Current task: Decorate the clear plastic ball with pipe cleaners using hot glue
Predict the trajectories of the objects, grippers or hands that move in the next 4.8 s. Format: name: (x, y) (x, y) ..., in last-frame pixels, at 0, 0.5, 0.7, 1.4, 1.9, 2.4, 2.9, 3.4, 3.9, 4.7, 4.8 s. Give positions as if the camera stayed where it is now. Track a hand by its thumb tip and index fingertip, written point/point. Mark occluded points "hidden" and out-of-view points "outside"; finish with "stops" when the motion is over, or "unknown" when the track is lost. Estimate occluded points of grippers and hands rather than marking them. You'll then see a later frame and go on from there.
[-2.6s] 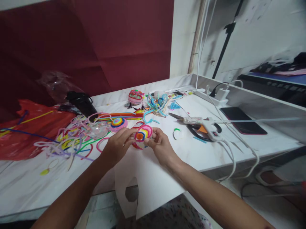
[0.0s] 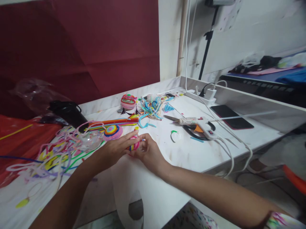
clear plastic ball with pink pipe-cleaner outlines and rainbow eyes: (134, 146) (137, 143) (138, 142) (136, 144) (136, 142) stops
white hot glue gun with orange trigger: (201, 125) (201, 125) (203, 122) (208, 119) (191, 134) (175, 141) (173, 142) (173, 142) (173, 145) (173, 148) (173, 148)
right hand: (130, 152)/(137, 142) (221, 124)/(218, 119) (214, 127)/(217, 129) (209, 132)/(208, 129) (186, 147)/(182, 151) (172, 158)/(169, 161) (169, 156)/(165, 160) (168, 157)/(167, 162) (169, 158)/(170, 165) (169, 161)/(173, 168) (170, 162)/(173, 169)

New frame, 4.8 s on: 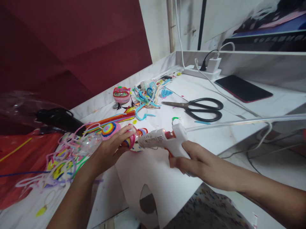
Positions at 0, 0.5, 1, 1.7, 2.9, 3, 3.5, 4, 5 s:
white hot glue gun with orange trigger: (173, 140) (173, 142) (175, 140) (175, 141) (176, 138) (177, 137) (178, 135) (207, 118) (200, 111)
right hand: (170, 159)/(175, 165) (169, 160)/(175, 168) (171, 159)/(171, 163) (171, 159)/(172, 165) (170, 157)/(166, 160) (170, 158)/(167, 160) (173, 157)/(183, 159) (204, 123)/(193, 136) (158, 131)/(160, 132)

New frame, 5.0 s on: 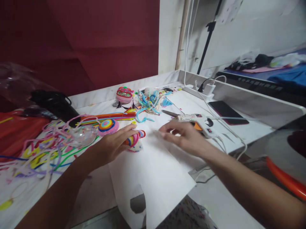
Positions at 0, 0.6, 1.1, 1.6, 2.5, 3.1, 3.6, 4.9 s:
clear plastic ball with pink pipe-cleaner outlines and rainbow eyes: (133, 141) (134, 141) (134, 140) (134, 140) (135, 139) (135, 138) (137, 135) (141, 117)
left hand: (127, 145)/(137, 131) (127, 145)/(138, 131) (130, 144)/(139, 130) (131, 144)/(139, 130) (132, 144)/(138, 128) (132, 139)/(139, 125) (134, 135)/(142, 122) (127, 114)/(123, 109)
right hand: (162, 133)/(162, 134) (133, 142)/(138, 142) (136, 141)/(140, 142) (137, 142)/(139, 142) (140, 141)/(140, 139) (140, 137)/(143, 136) (142, 132)/(145, 131) (152, 115)/(152, 112)

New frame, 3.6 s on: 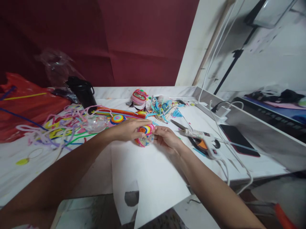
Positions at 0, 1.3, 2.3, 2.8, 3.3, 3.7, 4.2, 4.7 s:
clear plastic ball with pink pipe-cleaner outlines and rainbow eyes: (145, 135) (153, 119) (155, 117) (154, 117) (153, 117) (149, 120) (146, 121) (147, 121)
left hand: (142, 134)/(152, 124) (142, 113)/(139, 108) (143, 119)/(145, 121) (142, 120)/(144, 122) (140, 118)/(143, 119) (141, 121)/(143, 122) (143, 122)/(142, 122) (143, 123)/(142, 121)
right hand: (151, 132)/(153, 132) (163, 120)/(164, 118) (167, 119)/(168, 116) (166, 120)/(165, 116) (165, 120)/(164, 116) (159, 123)/(158, 121) (157, 125)/(157, 126) (157, 126)/(155, 125)

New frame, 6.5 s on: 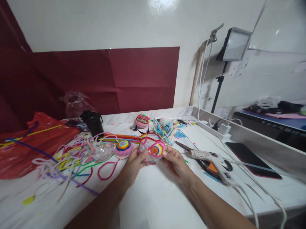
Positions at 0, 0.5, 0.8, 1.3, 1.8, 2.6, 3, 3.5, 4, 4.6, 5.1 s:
left hand: (148, 150)/(148, 149) (148, 150)/(148, 151) (148, 150)/(148, 150) (148, 150)/(149, 149) (148, 149)/(147, 151) (149, 148)/(149, 149) (149, 149)/(150, 147) (150, 148)/(150, 146) (149, 149)/(148, 150) (141, 143)/(145, 148) (143, 145)/(147, 149)
right hand: (162, 152)/(160, 151) (162, 152)/(161, 153) (162, 152)/(161, 153) (162, 152)/(159, 151) (162, 150)/(160, 151) (162, 149)/(161, 151) (163, 149)/(160, 149) (164, 149)/(163, 150) (165, 149)/(164, 149) (167, 148)/(163, 145) (166, 148)/(163, 144)

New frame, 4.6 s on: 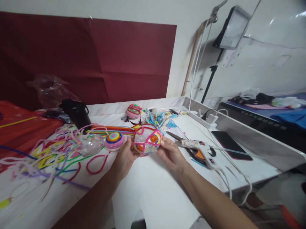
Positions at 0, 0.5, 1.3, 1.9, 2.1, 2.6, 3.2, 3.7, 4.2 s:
left hand: (132, 136)/(137, 141) (134, 139)/(139, 142) (138, 142)/(139, 144) (135, 138)/(138, 133) (134, 137)/(139, 134) (133, 138)/(136, 137) (137, 142)/(135, 144) (136, 141)/(135, 142) (132, 135)/(134, 132)

